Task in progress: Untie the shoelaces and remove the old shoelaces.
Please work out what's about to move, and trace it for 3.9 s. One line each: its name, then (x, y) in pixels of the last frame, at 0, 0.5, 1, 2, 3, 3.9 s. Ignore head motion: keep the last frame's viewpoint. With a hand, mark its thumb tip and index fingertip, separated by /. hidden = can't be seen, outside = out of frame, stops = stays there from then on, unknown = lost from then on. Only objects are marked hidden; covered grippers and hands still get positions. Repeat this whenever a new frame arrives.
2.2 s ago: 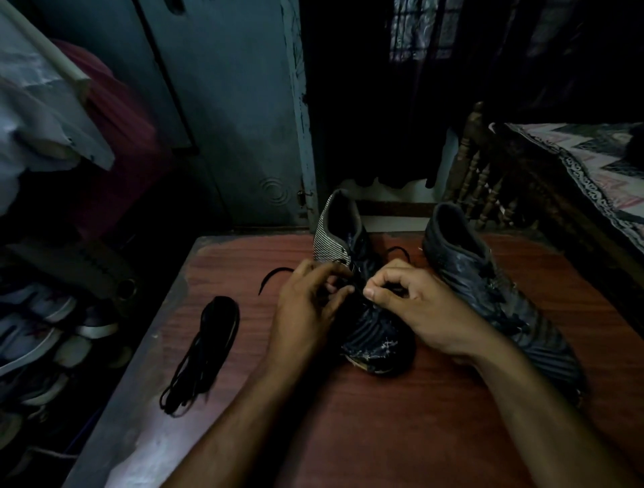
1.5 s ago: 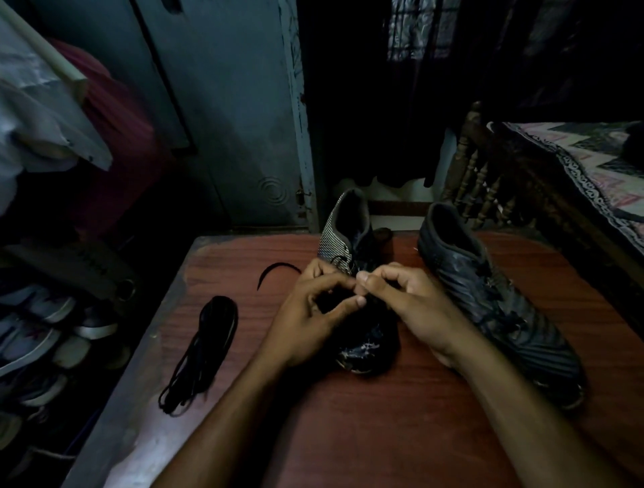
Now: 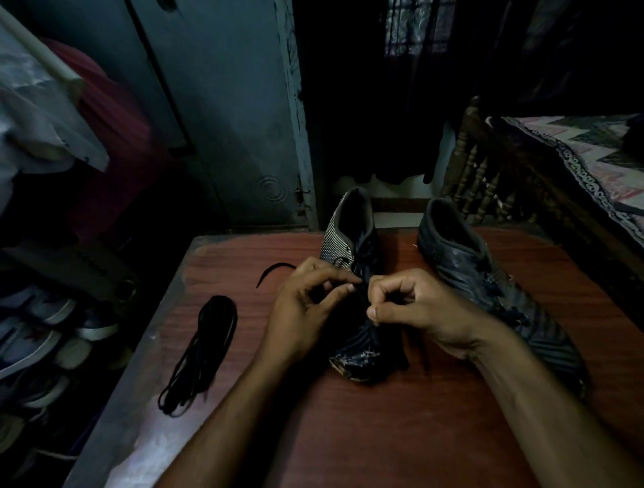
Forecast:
black shoe with white patterned side: (357, 285) (360, 283) (367, 290) stops
old black shoelace: (364, 297) (353, 301) (360, 302) (355, 292) (348, 289) (369, 302)
left hand: (352, 286)/(362, 276) (361, 308)/(363, 301) (367, 304)/(369, 301) (353, 280)/(349, 282) (360, 292)/(355, 268) (358, 293)/(365, 279)
right hand: (360, 310)/(382, 322) (360, 271)/(369, 271) (373, 262)/(376, 262) (408, 258)/(396, 250) (358, 280)/(365, 284) (367, 313)/(382, 311)

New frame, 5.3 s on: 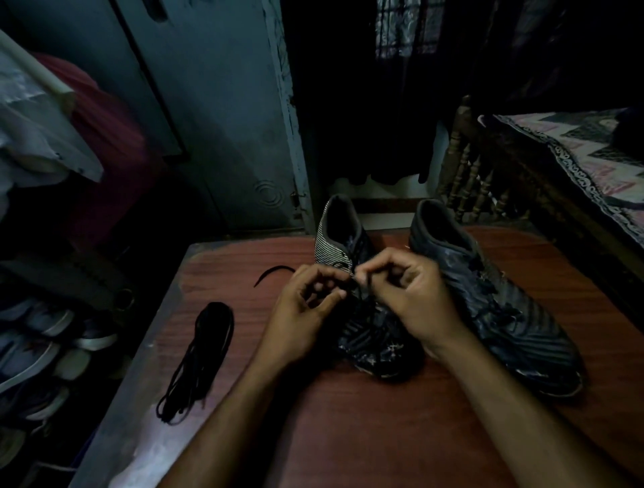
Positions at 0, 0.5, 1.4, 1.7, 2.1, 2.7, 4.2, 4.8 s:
black shoe with white patterned side: (362, 288) (344, 282) (345, 283) (347, 283) (346, 284) (345, 283) (348, 282) (356, 273)
old black shoelace: (359, 285) (385, 259) (376, 286) (367, 284) (369, 295) (366, 313) (366, 306) (361, 289)
left hand: (346, 292)/(349, 277) (314, 264)/(326, 255) (320, 281)/(328, 245) (321, 288)/(310, 223) (329, 291)/(305, 220) (337, 302)/(336, 262) (335, 298)/(329, 271) (315, 308)/(336, 269)
right hand: (357, 274)/(359, 274) (463, 226)/(435, 228) (381, 264)/(371, 285) (365, 264)/(360, 280) (356, 267)/(350, 253) (348, 300)/(328, 251) (402, 292)/(370, 266) (361, 297)/(377, 244)

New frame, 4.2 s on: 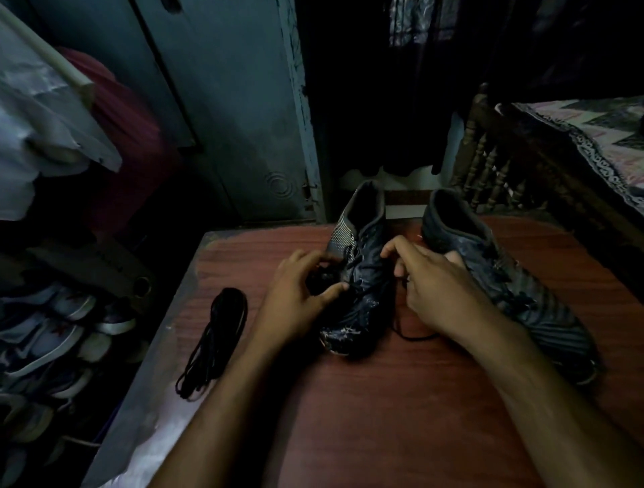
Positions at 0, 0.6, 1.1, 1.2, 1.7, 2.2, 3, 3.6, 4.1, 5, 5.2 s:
black shoe with white patterned side: (359, 270) (368, 260) (366, 258) (365, 259) (365, 259) (359, 266) (365, 279) (362, 278) (357, 286) (359, 280) (359, 278)
old black shoelace: (377, 294) (372, 277) (366, 287) (351, 283) (350, 276) (357, 273) (358, 277) (364, 274) (362, 271) (361, 277) (357, 274)
left hand: (347, 285)/(341, 259) (327, 294)/(348, 256) (362, 299)/(355, 302) (335, 279)/(332, 296) (339, 267)/(339, 258) (353, 270)/(352, 247) (355, 274)/(356, 278) (374, 279)/(368, 260) (354, 269)/(357, 261) (357, 276)/(359, 276) (355, 271)/(359, 269)
right hand: (414, 280)/(382, 254) (373, 284)/(389, 233) (376, 282)/(384, 235) (371, 277)/(383, 235) (373, 278)/(379, 254) (364, 279)/(363, 253) (364, 273)/(360, 259) (369, 276)/(379, 273) (361, 278)/(361, 266) (357, 278)/(368, 269) (357, 276)/(360, 258)

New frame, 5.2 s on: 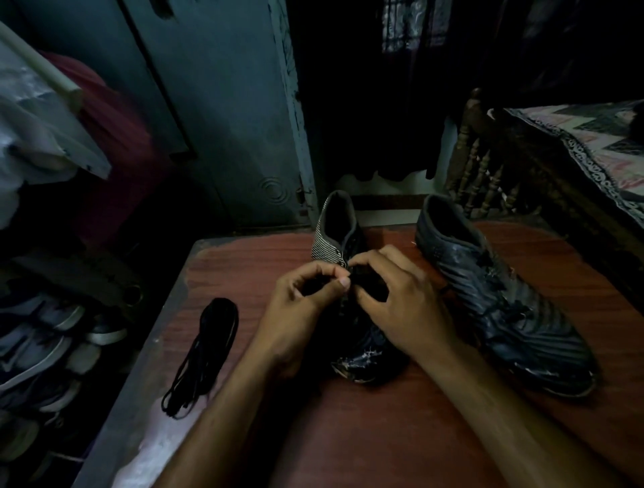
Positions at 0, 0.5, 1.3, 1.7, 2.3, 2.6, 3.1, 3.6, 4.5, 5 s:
black shoe with white patterned side: (352, 288) (354, 289) (345, 281) (350, 278) (347, 276) (351, 276) (354, 281) (348, 287) (350, 283) (354, 284)
old black shoelace: (350, 283) (361, 284) (353, 281) (362, 285) (359, 292) (357, 294) (360, 273) (367, 283) (344, 281) (380, 259)
left hand: (347, 281)/(351, 279) (356, 288)/(361, 276) (331, 280)/(351, 266) (354, 295)/(367, 282) (342, 282)/(353, 274) (356, 294)/(360, 281) (345, 291)/(348, 263) (339, 283)/(350, 262) (344, 280)/(344, 271) (330, 278)/(326, 253)
right hand: (350, 285)/(353, 267) (368, 274)/(371, 274) (357, 288)/(361, 274) (357, 284)/(356, 271) (347, 298)/(354, 300) (372, 267)/(365, 269) (364, 271)/(369, 276) (368, 281)/(378, 294) (351, 292)/(342, 268) (387, 257)/(387, 257)

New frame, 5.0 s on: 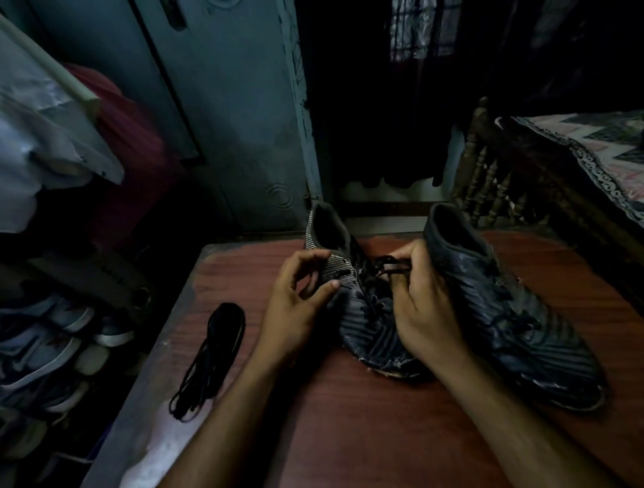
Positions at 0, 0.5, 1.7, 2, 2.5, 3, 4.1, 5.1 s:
black shoe with white patterned side: (360, 292) (362, 291) (361, 293) (359, 294) (364, 295) (360, 295) (356, 272) (360, 282)
old black shoelace: (386, 267) (404, 265) (398, 267) (401, 265) (407, 262) (341, 348) (349, 291) (358, 288)
left hand: (336, 285)/(333, 260) (346, 282)/(344, 267) (343, 280)/(336, 273) (331, 283)/(323, 278) (341, 288)/(345, 247) (325, 263)/(325, 285) (313, 293)/(336, 273) (355, 289)/(355, 279)
right hand: (393, 265)/(393, 266) (414, 255)/(412, 251) (404, 255)/(402, 256) (409, 254)/(409, 253) (416, 247)/(416, 235) (351, 303)/(347, 281) (370, 299)/(359, 277) (364, 284)/(363, 280)

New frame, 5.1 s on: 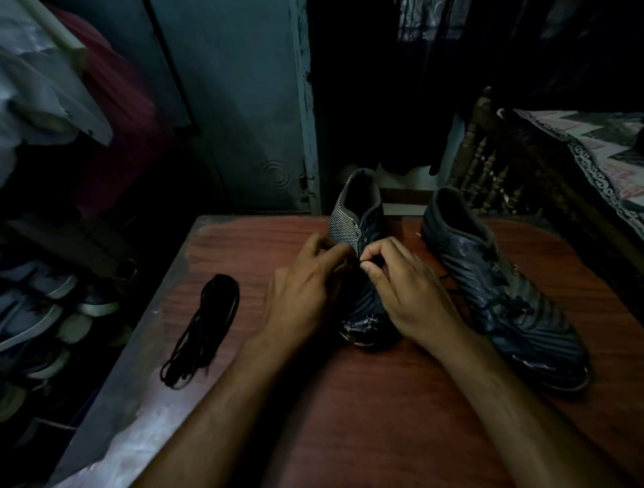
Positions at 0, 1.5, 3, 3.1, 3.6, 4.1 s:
black shoe with white patterned side: (360, 260) (352, 251) (350, 248) (353, 247) (363, 249) (359, 250)
old black shoelace: (357, 266) (350, 273) (351, 278) (352, 281) stops
left hand: (355, 266)/(355, 257) (341, 265)/(340, 256) (343, 276)/(349, 267) (352, 284)/(357, 273) (346, 282)/(346, 279) (356, 276)/(354, 287)
right hand: (365, 262)/(363, 259) (354, 282)/(363, 276) (359, 256)/(355, 283) (362, 254)/(355, 277) (356, 271)/(365, 284) (356, 268)/(365, 291)

